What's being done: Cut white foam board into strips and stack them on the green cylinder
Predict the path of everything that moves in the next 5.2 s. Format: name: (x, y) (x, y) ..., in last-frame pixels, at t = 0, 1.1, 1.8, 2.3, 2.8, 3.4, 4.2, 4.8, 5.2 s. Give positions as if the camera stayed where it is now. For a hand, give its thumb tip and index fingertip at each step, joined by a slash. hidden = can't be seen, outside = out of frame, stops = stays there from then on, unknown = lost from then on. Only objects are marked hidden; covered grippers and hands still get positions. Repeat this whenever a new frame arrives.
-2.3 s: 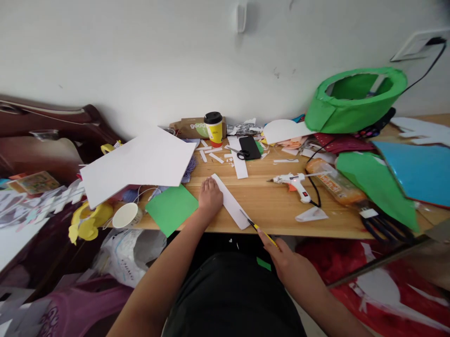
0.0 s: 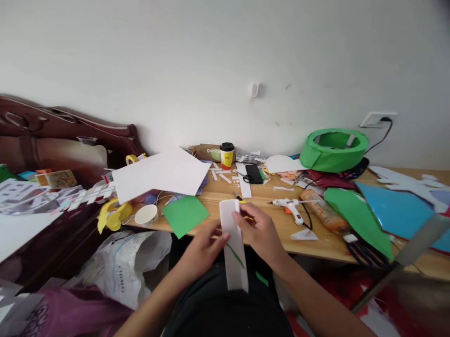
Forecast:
white foam board strip: (233, 243) (233, 252) (234, 251) (222, 243) (217, 199) stops
yellow utility knife: (246, 210) (246, 210) (246, 210) (246, 210) (246, 199) (235, 200) (236, 199) (232, 210) (230, 223)
thin green paper scrap: (236, 255) (236, 266) (236, 265) (226, 252) hidden hidden (221, 212) (221, 211) (214, 209)
left hand: (232, 234)/(235, 227) (237, 240)/(236, 230) (238, 244)/(235, 236) (215, 215)/(218, 213) (221, 194)/(223, 193) (220, 199)/(222, 199) (216, 198)/(212, 186) (217, 194)/(217, 199) (219, 197)/(220, 197)
right hand: (235, 213)/(231, 209) (239, 235)/(237, 239) (241, 236)/(237, 242) (243, 219)/(240, 220) (252, 211)/(249, 199) (241, 222)/(234, 200) (241, 224)/(234, 200) (237, 230)/(232, 211) (236, 244)/(232, 227)

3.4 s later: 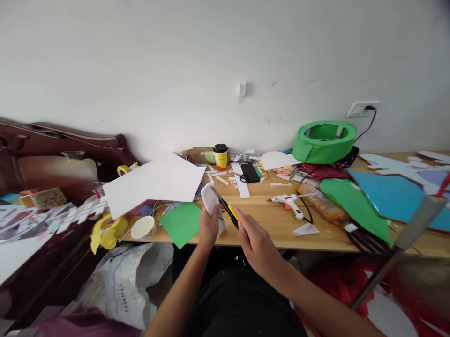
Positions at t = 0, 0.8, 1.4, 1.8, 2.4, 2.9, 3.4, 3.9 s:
white foam board strip: (213, 206) (214, 206) (215, 207) (213, 207) (198, 210) (204, 217) (220, 221) (204, 249)
yellow utility knife: (231, 213) (232, 211) (230, 220) (229, 231) (241, 243) (256, 254) (235, 232) (316, 277)
thin white foam offcut: hidden hidden hidden (216, 192) (219, 211) (215, 265) (210, 264) (206, 263)
thin green paper scrap: hidden (220, 218) (220, 217) (213, 215) (205, 214) (209, 220) (225, 234) (304, 254)
left hand: (218, 204)/(219, 204) (213, 205)/(208, 192) (214, 200)/(215, 205) (216, 203)/(218, 202) (215, 218)/(217, 220) (210, 221)/(217, 218) (222, 237)/(234, 247) (198, 265)/(198, 257)
right hand: (242, 227)/(232, 206) (242, 230)/(232, 206) (239, 236)/(231, 216) (238, 250)/(233, 231) (250, 259)/(243, 242) (255, 253)/(253, 250) (232, 239)/(232, 236) (298, 269)/(295, 262)

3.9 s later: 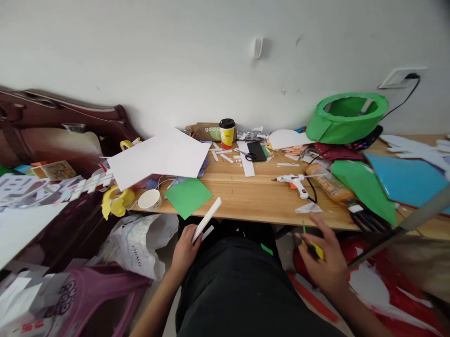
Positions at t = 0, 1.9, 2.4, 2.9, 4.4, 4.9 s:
white foam board strip: (206, 220) (217, 204) (209, 205) (152, 131) (198, 83) (224, 66)
yellow utility knife: (314, 247) (239, 191) stops
green cylinder with white foam tab: (346, 118) (346, 118) (337, 117) (324, 89) (228, 193) (243, 195)
left hand: (200, 233)/(200, 227) (207, 209)/(208, 197) (202, 214)/(200, 200) (165, 158)/(162, 152) (174, 95)/(174, 89) (194, 77)/(201, 54)
right hand: (296, 240)/(294, 234) (256, 153)/(252, 150) (329, 118)/(329, 122) (311, 100)/(330, 92) (239, 108)/(262, 80) (228, 66)/(226, 60)

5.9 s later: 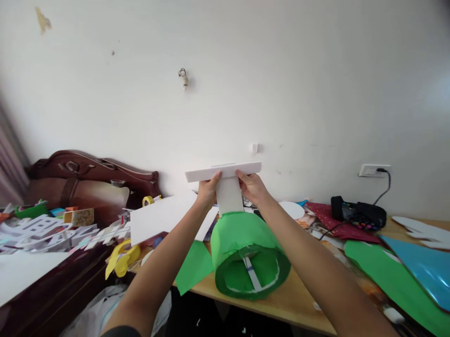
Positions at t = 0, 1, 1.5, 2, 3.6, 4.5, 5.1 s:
white foam board strip: (223, 171) (175, 163) (188, 184) (199, 190) (238, 268) (239, 273) (240, 275)
yellow utility knife: (249, 265) (249, 265) (255, 255) (276, 239) hidden (274, 294) (271, 298)
green cylinder with white foam tab: (249, 256) (211, 263) (218, 286) (230, 279) hidden (345, 214) (345, 214)
left hand: (221, 172)/(220, 169) (178, 166)/(174, 163) (189, 185)/(186, 184) (201, 188)/(200, 190) (239, 280)/(248, 290) (254, 290)/(254, 273) (251, 281)/(254, 276)

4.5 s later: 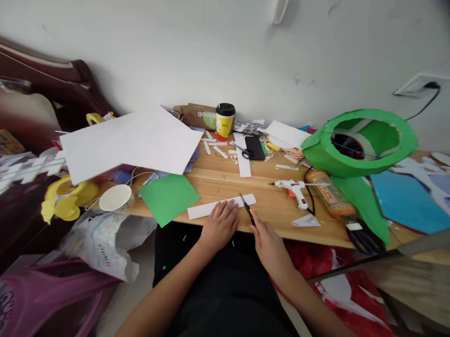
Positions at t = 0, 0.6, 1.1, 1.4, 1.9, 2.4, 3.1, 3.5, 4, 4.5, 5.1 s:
white foam board strip: (221, 206) (222, 206) (222, 205) (222, 205) (219, 205) (215, 208) (213, 208) (215, 209) (215, 209) (214, 205) (210, 203)
yellow utility knife: (250, 213) (245, 215) (248, 215) (250, 218) (252, 231) (267, 233) (265, 226) (242, 261) (239, 251) (279, 220) (235, 192)
small white foam rectangle: hidden hidden hidden hidden (249, 200) (249, 200) (274, 266) stops
left hand: (238, 221)/(239, 206) (234, 212)/(238, 207) (236, 208)/(237, 207) (236, 208)/(237, 208) (236, 208)/(237, 208) (237, 211)/(240, 203) (213, 218)/(218, 211) (212, 218)/(219, 212) (212, 217)/(219, 213) (209, 214)/(215, 205) (205, 217)/(207, 206)
right hand: (254, 227)/(252, 211) (251, 231)/(248, 214) (249, 230)/(247, 212) (248, 229)/(246, 212) (251, 245)/(248, 225) (260, 235)/(259, 228) (261, 233)/(257, 226) (241, 272)/(235, 265) (240, 264)/(233, 258) (272, 228)/(270, 226) (237, 201)/(236, 193)

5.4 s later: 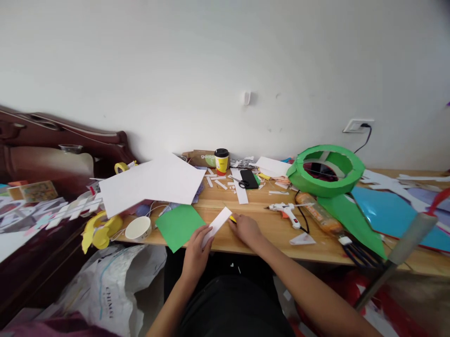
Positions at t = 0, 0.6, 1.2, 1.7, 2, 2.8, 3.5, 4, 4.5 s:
white foam board strip: (215, 227) (215, 229) (224, 245) hidden hidden hidden (215, 259) (218, 230) (224, 253)
yellow utility knife: (233, 220) (239, 232) stops
wider white foam board strip: (240, 187) (241, 188) (236, 183) (235, 253) (230, 248) (229, 257) (211, 264) (209, 230) (213, 272)
left hand: (211, 238)/(213, 229) (207, 238)/(213, 228) (216, 254)/(223, 241) (192, 248)/(186, 237) (200, 247)/(198, 238) (200, 256)/(200, 240) (230, 282)/(218, 235) (227, 243)/(200, 220) (218, 246)/(229, 238)
right hand: (232, 221)/(234, 218) (239, 211)/(241, 211) (238, 196)/(240, 196) (268, 267)/(258, 251) (259, 261)/(251, 247) (248, 273)/(244, 250) (223, 294)/(213, 265) (230, 242)/(231, 217) (225, 222)/(223, 210)

